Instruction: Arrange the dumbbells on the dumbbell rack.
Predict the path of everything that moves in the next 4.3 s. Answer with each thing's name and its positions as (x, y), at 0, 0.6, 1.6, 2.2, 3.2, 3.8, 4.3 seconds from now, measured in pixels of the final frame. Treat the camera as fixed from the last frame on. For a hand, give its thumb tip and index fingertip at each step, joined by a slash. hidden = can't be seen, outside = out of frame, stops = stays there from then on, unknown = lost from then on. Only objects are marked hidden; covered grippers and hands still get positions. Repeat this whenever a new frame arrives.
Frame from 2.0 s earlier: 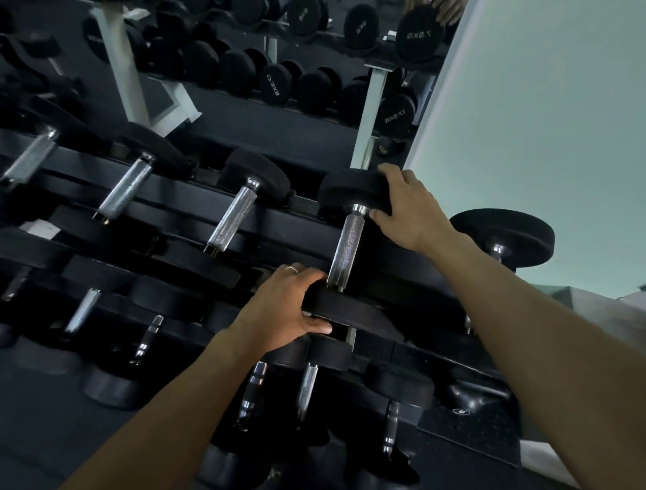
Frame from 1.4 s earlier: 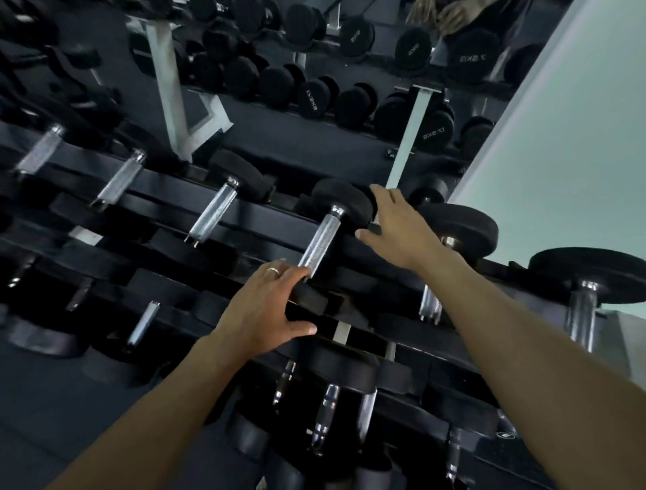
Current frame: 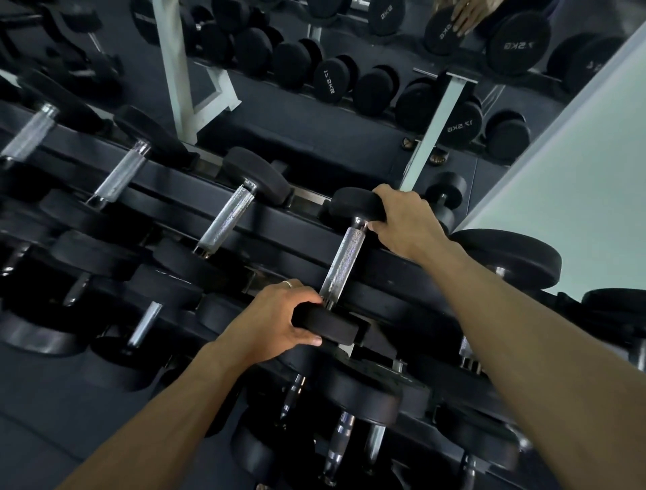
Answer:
left hand: (323, 341)/(323, 301) (298, 322)/(288, 268) (190, 287)/(199, 248) (197, 287)/(201, 252) (73, 205)/(86, 181) (70, 228)/(77, 195) (70, 229)/(81, 198)
right hand: (369, 223)/(374, 198) (307, 217)/(312, 168) (253, 190)/(256, 161) (247, 185)/(246, 156) (144, 158)/(156, 120) (144, 145)/(152, 124) (140, 141)/(147, 119)

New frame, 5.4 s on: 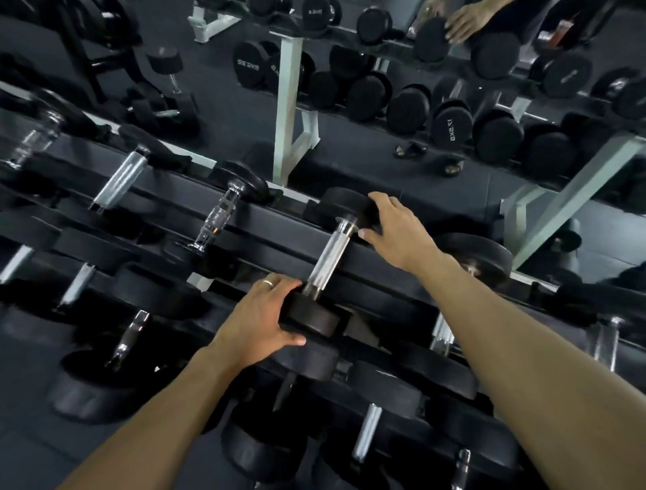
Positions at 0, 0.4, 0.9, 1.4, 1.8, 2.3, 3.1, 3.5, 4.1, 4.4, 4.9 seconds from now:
left hand: (309, 340)/(302, 281) (306, 332)/(301, 287) (310, 331)/(304, 290) (299, 333)/(285, 272) (204, 274)/(190, 236) (190, 270)/(191, 236) (192, 272)/(192, 241) (185, 275)/(188, 226) (81, 230)/(86, 189) (97, 231)/(101, 197) (100, 229)/(103, 204)
right hand: (362, 231)/(371, 194) (358, 228)/(362, 202) (352, 222)/(355, 195) (329, 210)/(337, 171) (238, 201)/(252, 165) (247, 193)/(255, 168) (243, 187)/(249, 176) (211, 171)/(208, 132) (132, 157)/(147, 124) (146, 152)/(153, 138) (142, 146)/(145, 138)

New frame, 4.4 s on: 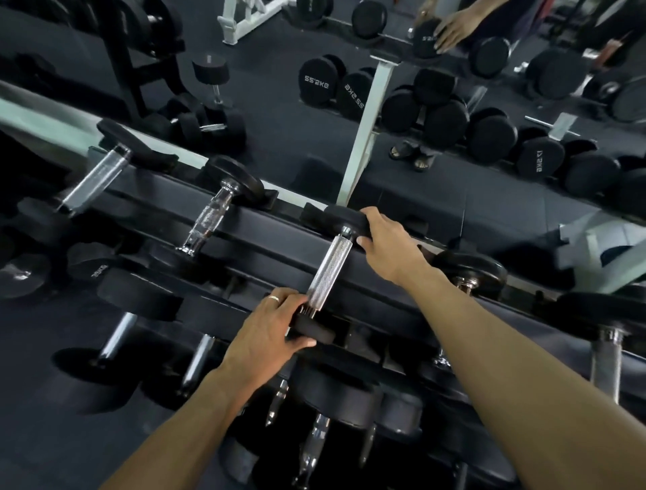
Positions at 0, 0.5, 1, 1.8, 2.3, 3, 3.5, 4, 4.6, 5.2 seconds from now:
left hand: (314, 341)/(307, 294) (322, 341)/(310, 303) (317, 340)/(312, 302) (286, 332)/(273, 274) (186, 289)/(187, 234) (189, 281)/(189, 248) (182, 280)/(184, 247) (184, 278)/(185, 245) (93, 230)/(101, 196) (52, 233)/(59, 207)
right hand: (359, 239)/(360, 219) (353, 230)/(355, 220) (351, 230)/(353, 220) (302, 219)/(316, 185) (233, 195)/(250, 158) (229, 183)/(232, 166) (232, 184)/(237, 168) (232, 185)/(235, 168) (136, 161)/(157, 128) (130, 152)/(140, 147)

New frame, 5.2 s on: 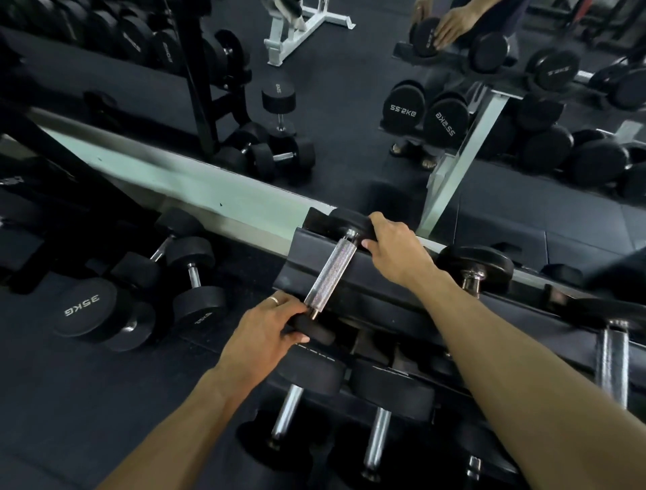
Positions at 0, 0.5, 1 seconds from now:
right hand: (365, 241)/(374, 234) (357, 234)/(363, 224) (354, 233)/(361, 222)

